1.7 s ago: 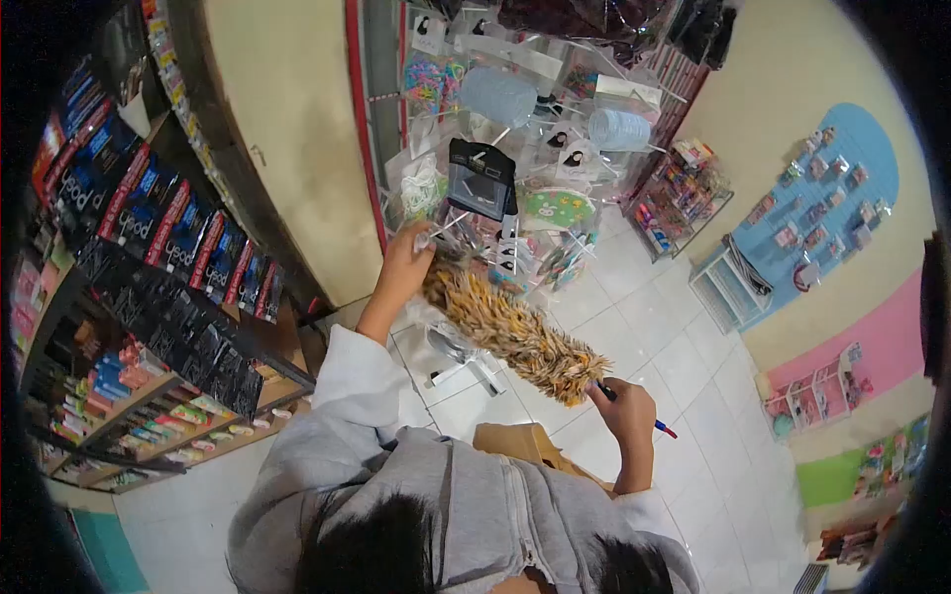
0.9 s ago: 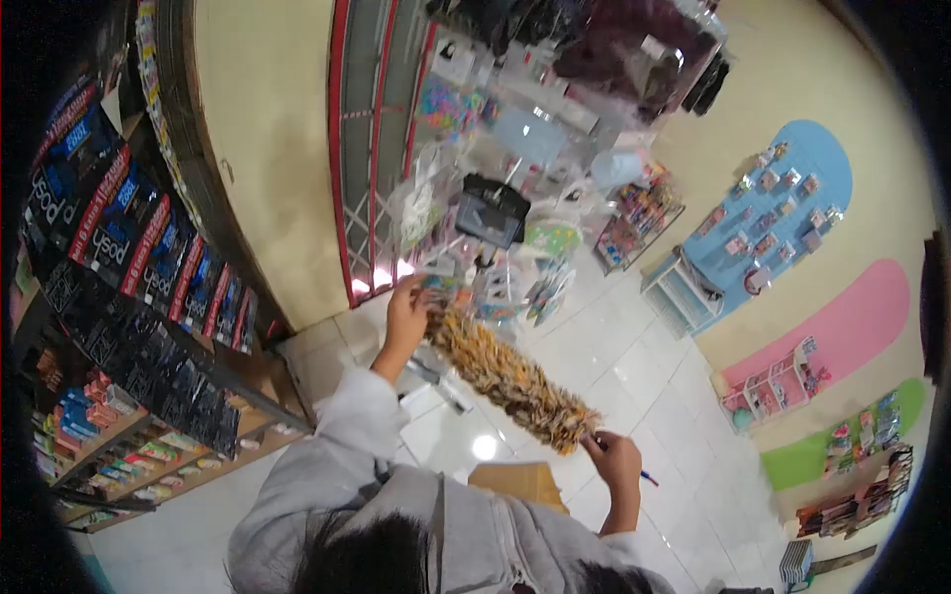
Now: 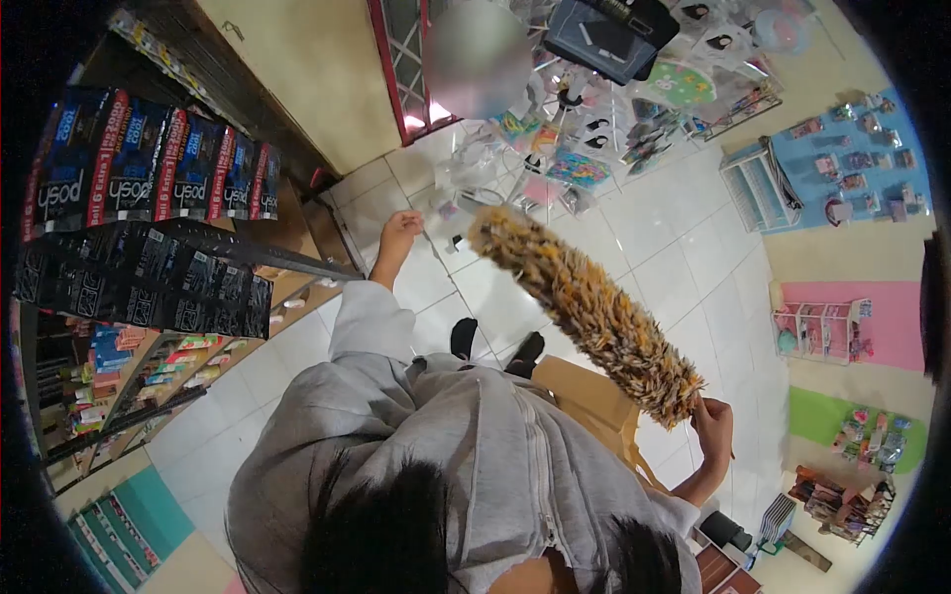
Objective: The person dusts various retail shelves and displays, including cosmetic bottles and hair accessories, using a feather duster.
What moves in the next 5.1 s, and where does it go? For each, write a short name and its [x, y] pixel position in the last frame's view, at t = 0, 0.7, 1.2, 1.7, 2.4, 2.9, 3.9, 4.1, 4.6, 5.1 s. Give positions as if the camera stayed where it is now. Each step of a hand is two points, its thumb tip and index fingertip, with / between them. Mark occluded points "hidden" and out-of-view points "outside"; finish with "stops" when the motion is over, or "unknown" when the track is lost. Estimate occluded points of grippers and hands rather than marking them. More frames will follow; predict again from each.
brown and yellow feather duster: [594, 315] [634, 313] [671, 296] [701, 308] [691, 298] [745, 366] [702, 518] [704, 507] [713, 465] [711, 432]
small clear packet of hair ties: [443, 208] hidden hidden [441, 236] [413, 239] [425, 188] [471, 177] [470, 178] [468, 171] [450, 162]
left hand: [417, 224]/[419, 218] [432, 270]/[433, 265] [452, 213]/[448, 203] [436, 225]/[427, 212] [403, 232]/[403, 236] [411, 195]/[421, 177] [472, 173]/[471, 169] [471, 172]/[473, 167] [465, 175]/[468, 164] [443, 175]/[450, 165]
right hand: [695, 395]/[691, 420] [664, 378]/[654, 402] [653, 368]/[643, 375] [676, 382]/[665, 387] [665, 384]/[652, 395] [653, 433]/[647, 421] [604, 505]/[613, 487] [602, 500]/[609, 483] [597, 479]/[598, 463] [586, 465]/[585, 453]

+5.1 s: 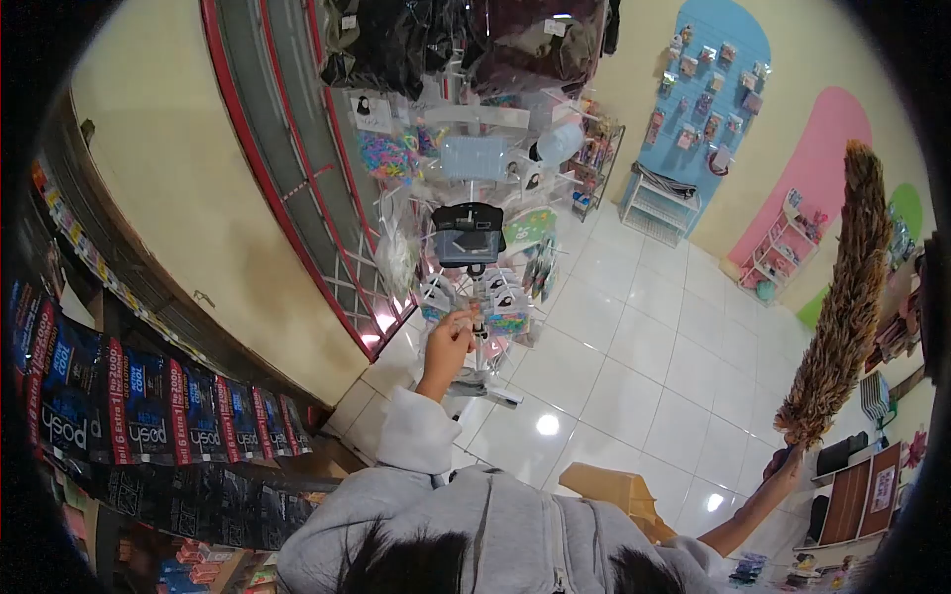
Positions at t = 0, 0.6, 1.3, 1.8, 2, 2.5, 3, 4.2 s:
brown and yellow feather duster: [844, 304] [864, 344] [832, 313] [762, 171] [686, 185] [626, 217] [634, 222] [564, 379]
left hand: [470, 329]/[471, 314] [416, 319]/[423, 312] [465, 251]/[462, 239] [551, 256]/[551, 249] [550, 251]/[548, 241] [553, 254]/[541, 240] [522, 284]/[512, 273] [439, 296]/[438, 284]
right hand: [801, 445]/[788, 444] [783, 411]/[781, 405] [783, 310]/[788, 302] [752, 243]/[763, 228] [727, 253]/[724, 233] [680, 263]/[669, 248] [688, 269]/[681, 260] [666, 399]/[657, 393]

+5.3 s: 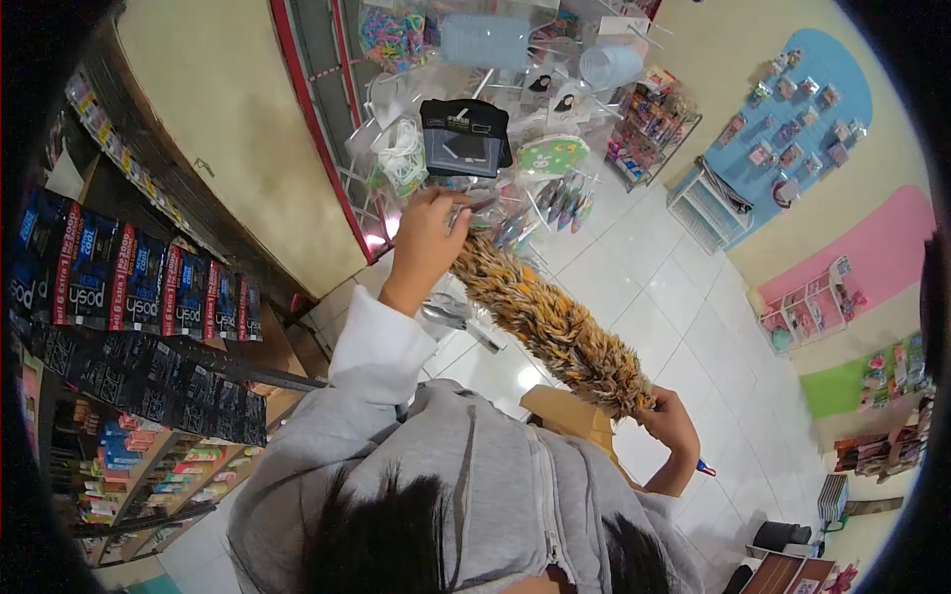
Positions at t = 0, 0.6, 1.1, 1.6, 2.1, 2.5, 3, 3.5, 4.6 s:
brown and yellow feather duster: [553, 327] [533, 382] [544, 367] [553, 348] [572, 335] [587, 310] [600, 277] [610, 274] [429, 369]
white wire revolving accessory rack: [487, 163] [488, 175] [482, 187] [495, 194] [503, 193] [524, 191] [506, 112] stops
left hand: [466, 215]/[465, 203] [438, 230]/[426, 193] [439, 277]/[425, 251] [485, 326]/[483, 305] [517, 332]/[508, 313] [513, 328]/[490, 310] [520, 331]/[496, 312] [531, 334]/[506, 319] [417, 457]/[374, 475]
right hand: [629, 410]/[629, 404] [616, 435]/[616, 430] [593, 412]/[598, 409] [592, 385]/[594, 375] [611, 358]/[606, 350] [625, 334]/[623, 325] [627, 300]/[622, 294] [638, 290]/[633, 293] [559, 394]/[548, 381]

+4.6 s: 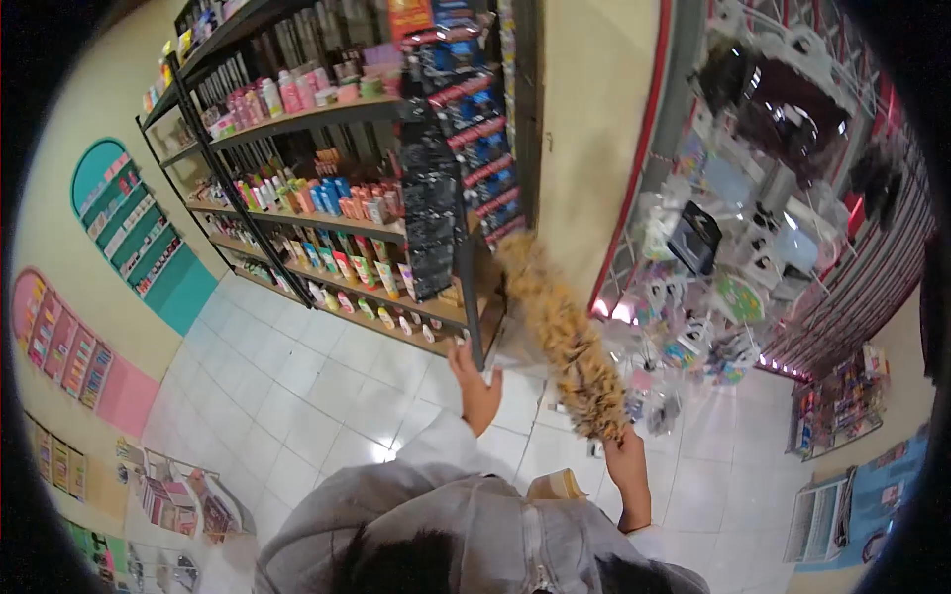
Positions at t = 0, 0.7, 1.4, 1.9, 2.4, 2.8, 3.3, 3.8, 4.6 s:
brown and yellow feather duster: [566, 339] [568, 113] [515, 138] [537, 135] [455, 202] [416, 244] [462, 149] [407, 227] [496, 196]
black and blue Posh Men sachet strip with red header: [478, 141] [478, 141] [465, 114] [464, 124] [450, 138] [421, 150] [433, 174] [415, 190] [470, 134]
left hand: [500, 374]/[475, 346] [377, 197]/[371, 186] [464, 167]/[451, 143] [434, 158]/[459, 159] [412, 189]/[444, 192] [374, 203]/[403, 196] [373, 260]/[391, 250] [349, 274]/[364, 269] [369, 197]/[377, 193]
right hand: [607, 437]/[610, 426] [524, 265]/[560, 247] [497, 242]/[511, 224] [521, 240]/[531, 223] [530, 271]/[515, 238] [504, 279]/[481, 255] [488, 246]/[493, 207] [440, 304]/[431, 262] [455, 309]/[472, 304]

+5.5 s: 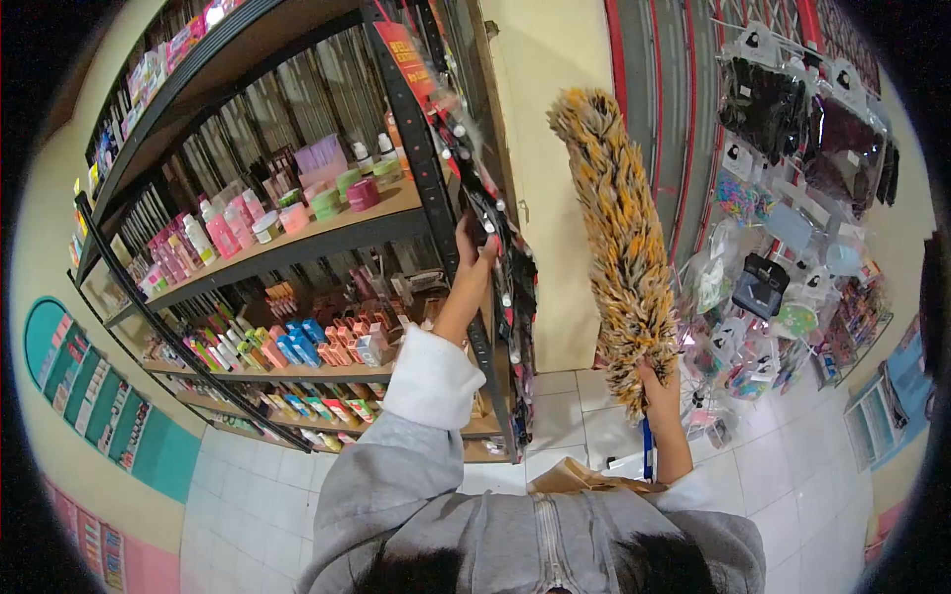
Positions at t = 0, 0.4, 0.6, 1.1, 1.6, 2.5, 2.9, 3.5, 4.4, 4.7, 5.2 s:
brown and yellow feather duster: [624, 252] [601, 269] [618, 266] [655, 269] [651, 278] [493, 464] [508, 331] [446, 472] [528, 435] [581, 261] [638, 271]
black and blue Posh Men sachet strip with red header: [498, 238] [483, 196] [505, 206] [517, 197] [478, 214] [434, 153] [434, 153] [434, 153] [398, 265] [429, 234] [429, 234]
black Posh Men sachet strip: [498, 275] [470, 258] [468, 274] [470, 274] [481, 273] [472, 297] [467, 347] [493, 335] [375, 300] hidden hidden
pink, white and yellow Posh sachet strip: hidden hidden [477, 64] [477, 64] [477, 64] [477, 64] [477, 64] [477, 64] [477, 64] [480, 83] [484, 110]
left hand: [494, 238]/[474, 215] [463, 243]/[493, 244] [461, 241]/[489, 242] [460, 234]/[482, 238] [478, 223]/[493, 230] [428, 406]/[435, 385] [421, 450]/[430, 433] [420, 457]/[425, 446] [397, 397]/[396, 393] [466, 345]/[468, 339] [533, 204]/[500, 195]
right hand: [639, 362]/[645, 350] [652, 377]/[653, 356] [662, 375]/[662, 356] [678, 377]/[678, 364] [666, 412]/[674, 390] [573, 555]/[571, 529] [568, 500]/[572, 467] [511, 530]/[516, 502] [630, 458]/[619, 433] [658, 430]/[661, 406] [665, 364]/[667, 357]

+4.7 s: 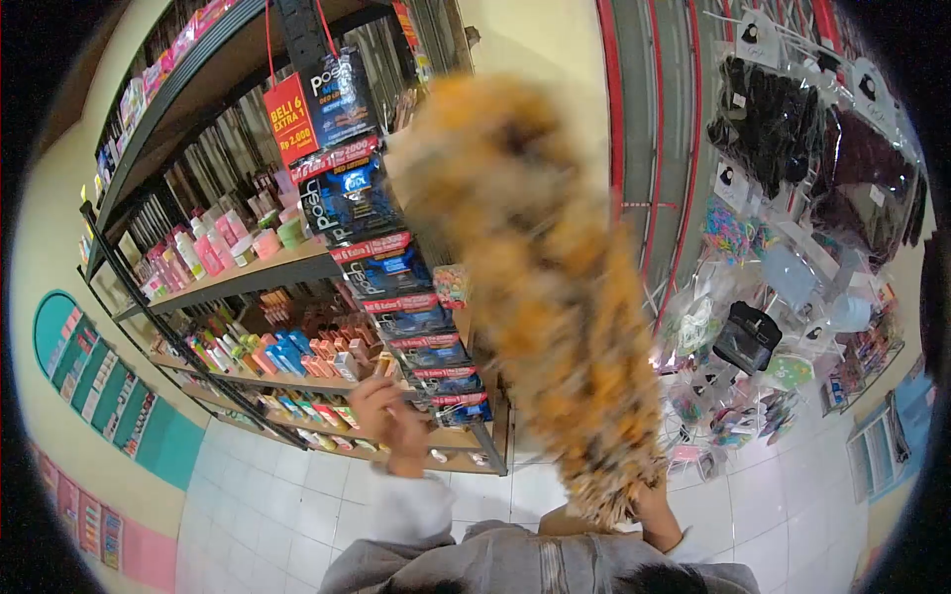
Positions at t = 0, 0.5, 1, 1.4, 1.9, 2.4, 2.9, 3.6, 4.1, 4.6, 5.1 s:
brown and yellow feather duster: [542, 297] [609, 309] [601, 274] [567, 235] [575, 300] [564, 317] [601, 404] [603, 442] [593, 415] [308, 395] [172, 508]
pink, white and yellow Posh sachet strip: [439, 142] [446, 130] [440, 126] [461, 138] [486, 149] [493, 183] [468, 202] [470, 250] [445, 212] hidden hidden
left hand: [395, 391]/[396, 387] [507, 226]/[474, 216] [461, 211]/[452, 209] [490, 220]/[484, 215] [504, 245]/[526, 244] [531, 293]/[539, 288] [521, 307]/[539, 299] [517, 359]/[516, 358] [591, 442]/[600, 441] [374, 492]/[387, 463] [212, 547]/[212, 517]
right hand: [608, 486]/[616, 459] [624, 418]/[631, 407] [593, 383]/[617, 355] [568, 346]/[594, 321] [585, 378]/[600, 354] [584, 409]/[593, 380] [603, 469]/[612, 444] [599, 507]/[613, 483] [585, 509]/[605, 482] [403, 569]/[415, 520] outside/[296, 589]

